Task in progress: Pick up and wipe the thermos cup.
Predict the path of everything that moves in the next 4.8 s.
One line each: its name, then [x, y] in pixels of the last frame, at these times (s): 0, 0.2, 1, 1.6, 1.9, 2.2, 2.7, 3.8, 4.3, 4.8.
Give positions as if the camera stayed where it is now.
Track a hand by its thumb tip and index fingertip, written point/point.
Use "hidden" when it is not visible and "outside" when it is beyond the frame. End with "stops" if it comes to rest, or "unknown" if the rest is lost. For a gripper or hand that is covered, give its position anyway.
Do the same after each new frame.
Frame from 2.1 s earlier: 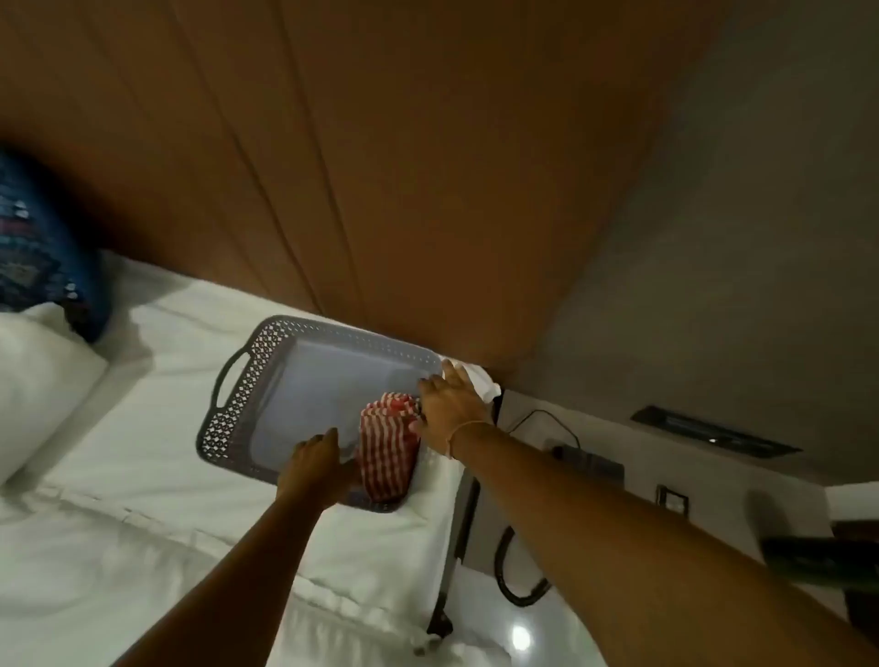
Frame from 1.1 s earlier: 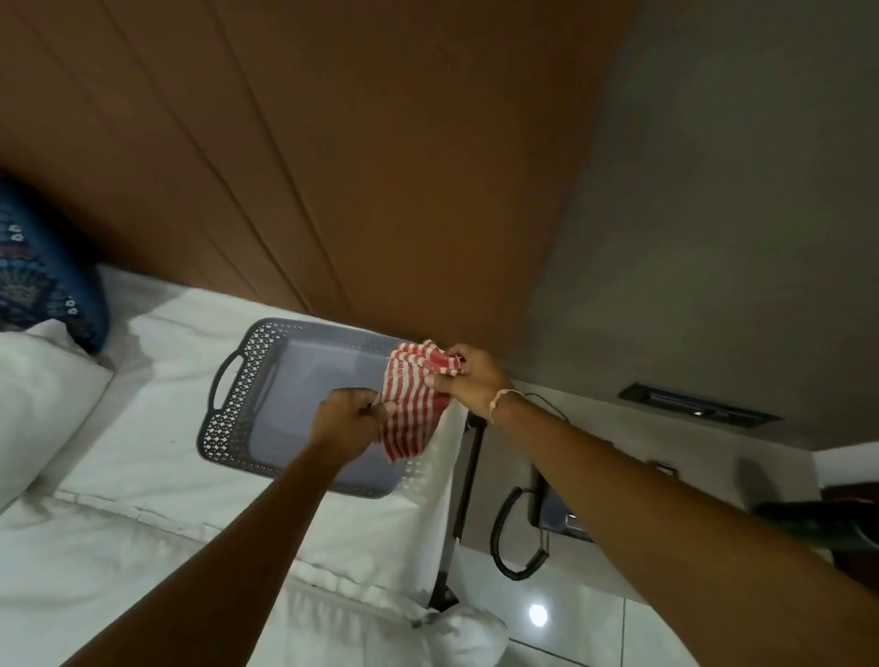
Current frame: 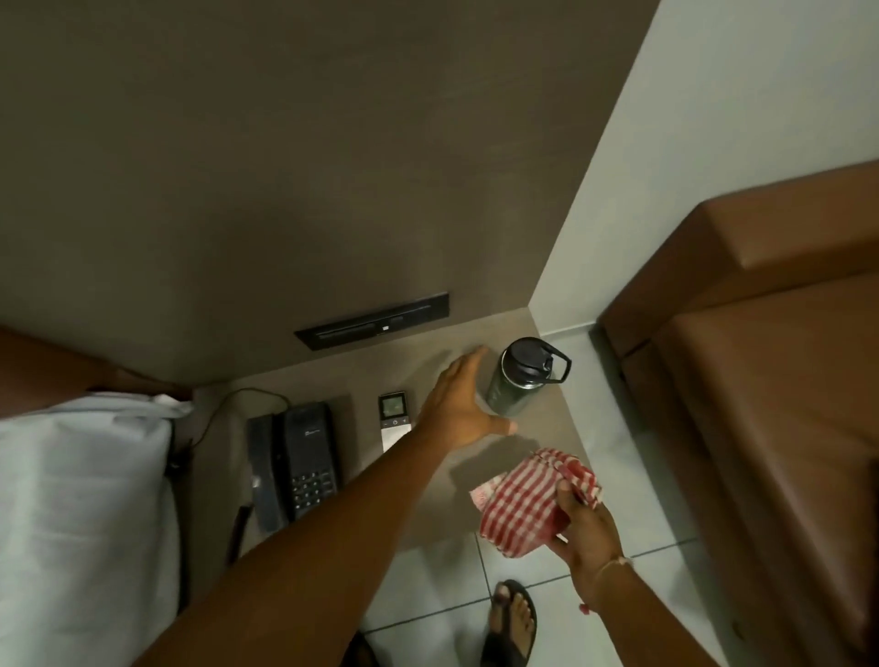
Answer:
red and white checkered cloth: [533, 501] [547, 501] [735, 405] hidden hidden hidden hidden outside hidden hidden
green thermos with black lid: [519, 375] [522, 370] [524, 449] [479, 532] [561, 579] [495, 547] [582, 660] outside hidden hidden
left hand: [518, 431]/[483, 348] [545, 408]/[520, 332] [578, 325]/[543, 303] unknown
right hand: [558, 483]/[553, 481] [572, 483]/[569, 478] [741, 443]/[754, 324] unknown

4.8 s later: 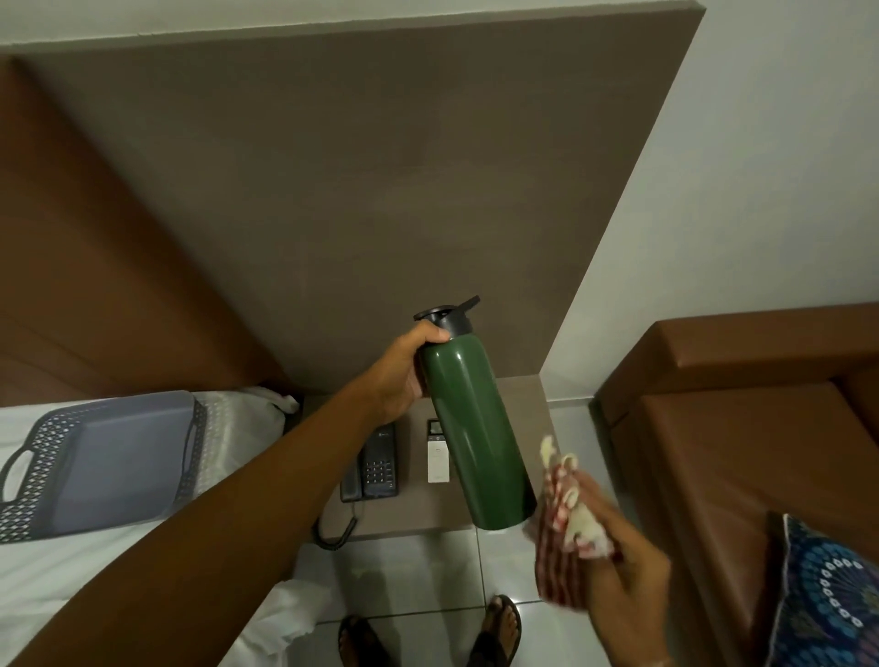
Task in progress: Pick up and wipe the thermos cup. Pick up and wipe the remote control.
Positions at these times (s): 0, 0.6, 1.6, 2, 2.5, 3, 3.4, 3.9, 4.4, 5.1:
red and white checkered cloth: [567, 525] [524, 505] [550, 480] [546, 484] [537, 501] [518, 471] [461, 369] [423, 402] [441, 331] [424, 341]
green thermos with black lid: [474, 419] [488, 397] [501, 414] [498, 425] stops
white remote control with display: [438, 451] [438, 451] [438, 451] [438, 451] [439, 447] [424, 431] [426, 418] [416, 411] stops
left hand: [450, 339]/[465, 343] [482, 340]/[471, 343] [518, 421]/[506, 396] [514, 438]/[498, 401] [452, 454]/[424, 442] [429, 421]/[438, 426] [414, 396]/[444, 413] [401, 408]/[437, 408] [398, 386]/[433, 397] [410, 386]/[438, 387]
right hand: [567, 516]/[568, 479] [511, 539]/[499, 502] [565, 463]/[566, 461] [562, 466]/[563, 465] [547, 482]/[550, 479] [530, 449]/[533, 445] [459, 367]/[458, 343] [415, 442]/[391, 413] [443, 355]/[436, 313] [416, 404]/[398, 354]

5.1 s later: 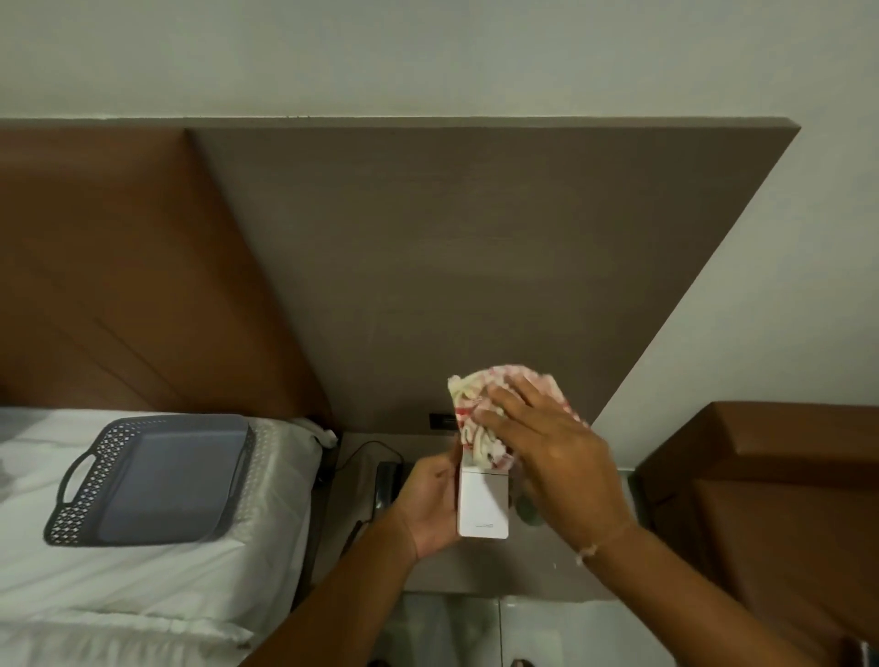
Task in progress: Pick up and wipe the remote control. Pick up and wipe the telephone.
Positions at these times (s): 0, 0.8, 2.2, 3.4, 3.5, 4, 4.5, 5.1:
red and white checkered cloth: [505, 410] [489, 478] [571, 556] [419, 520] [417, 519] [389, 462] [391, 518] [395, 459]
white remote control with display: [483, 479] [477, 432] [475, 510] [467, 506] stops
left hand: [482, 451]/[505, 453] [463, 429]/[500, 441] [465, 499]/[467, 505] [370, 493]/[361, 472] [372, 495]/[362, 471] stops
right hand: [492, 472]/[480, 420] [482, 528]/[449, 481] [587, 540]/[586, 533] [426, 510]/[424, 496] [423, 510]/[424, 495] [398, 475]/[393, 452] [382, 545]/[370, 533] [398, 471]/[382, 452]

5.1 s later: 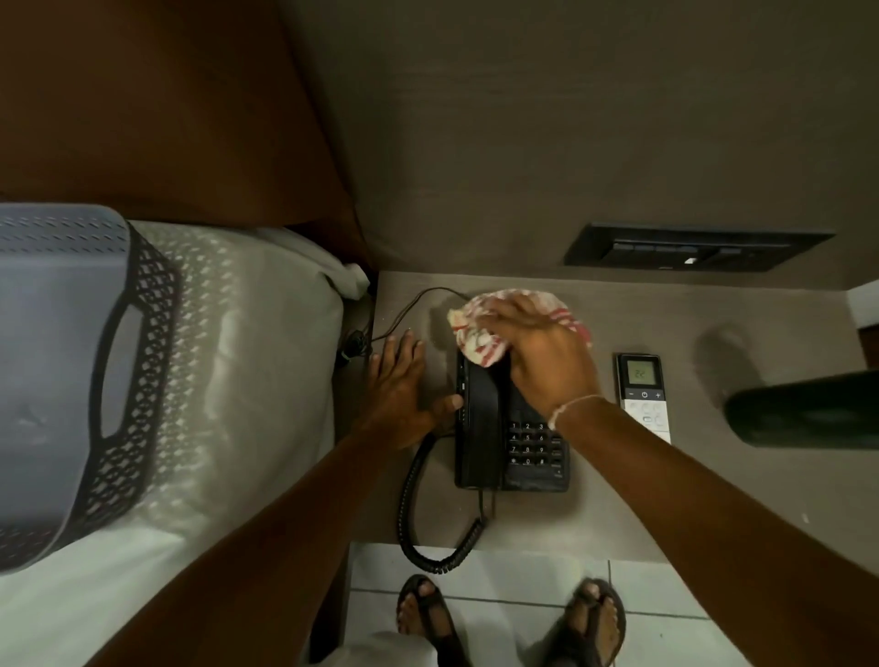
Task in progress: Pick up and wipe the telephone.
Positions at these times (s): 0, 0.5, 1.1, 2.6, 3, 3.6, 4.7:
red and white checkered cloth: [511, 325] [505, 487] [500, 348] [563, 339] [563, 492] [563, 431] [577, 355]
right hand: [518, 350]/[480, 310] [498, 570]/[463, 545] [503, 382]/[463, 341] [559, 371]/[527, 325] [552, 566]/[518, 506] [544, 480]/[529, 429] [573, 403]/[556, 346]

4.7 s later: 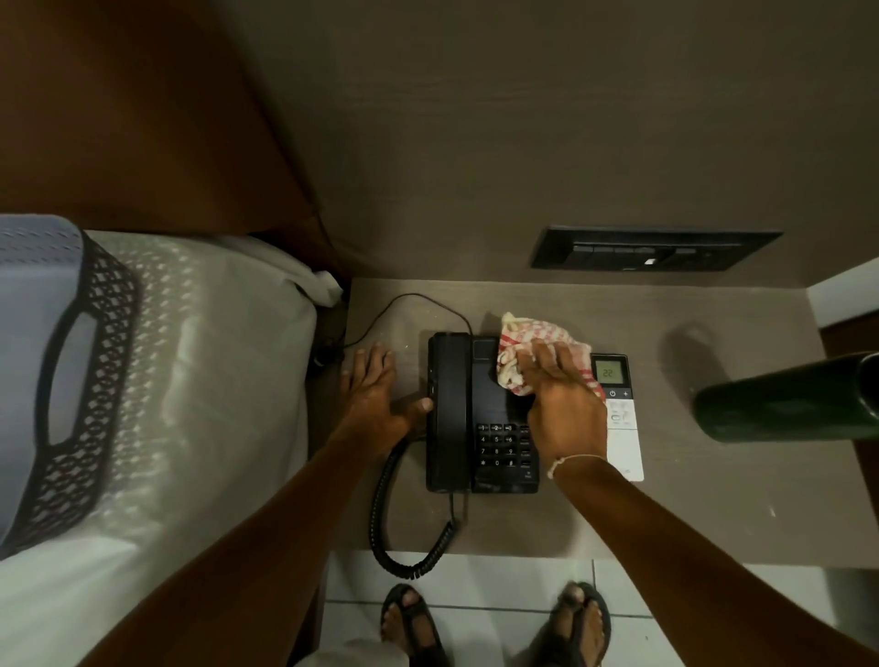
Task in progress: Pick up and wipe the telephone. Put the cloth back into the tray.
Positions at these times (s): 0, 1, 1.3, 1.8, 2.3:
red and white checkered cloth: [544, 355] [524, 532] [528, 375] [528, 489] [427, 499]
left hand: [426, 399]/[389, 347] [425, 400]/[388, 349] [426, 399]/[389, 348] [426, 399]/[387, 350] [387, 419]/[411, 434]
right hand: [542, 403]/[524, 347] [508, 617]/[478, 545] [543, 426]/[533, 364] [525, 532]/[490, 481] [446, 455]/[427, 452]

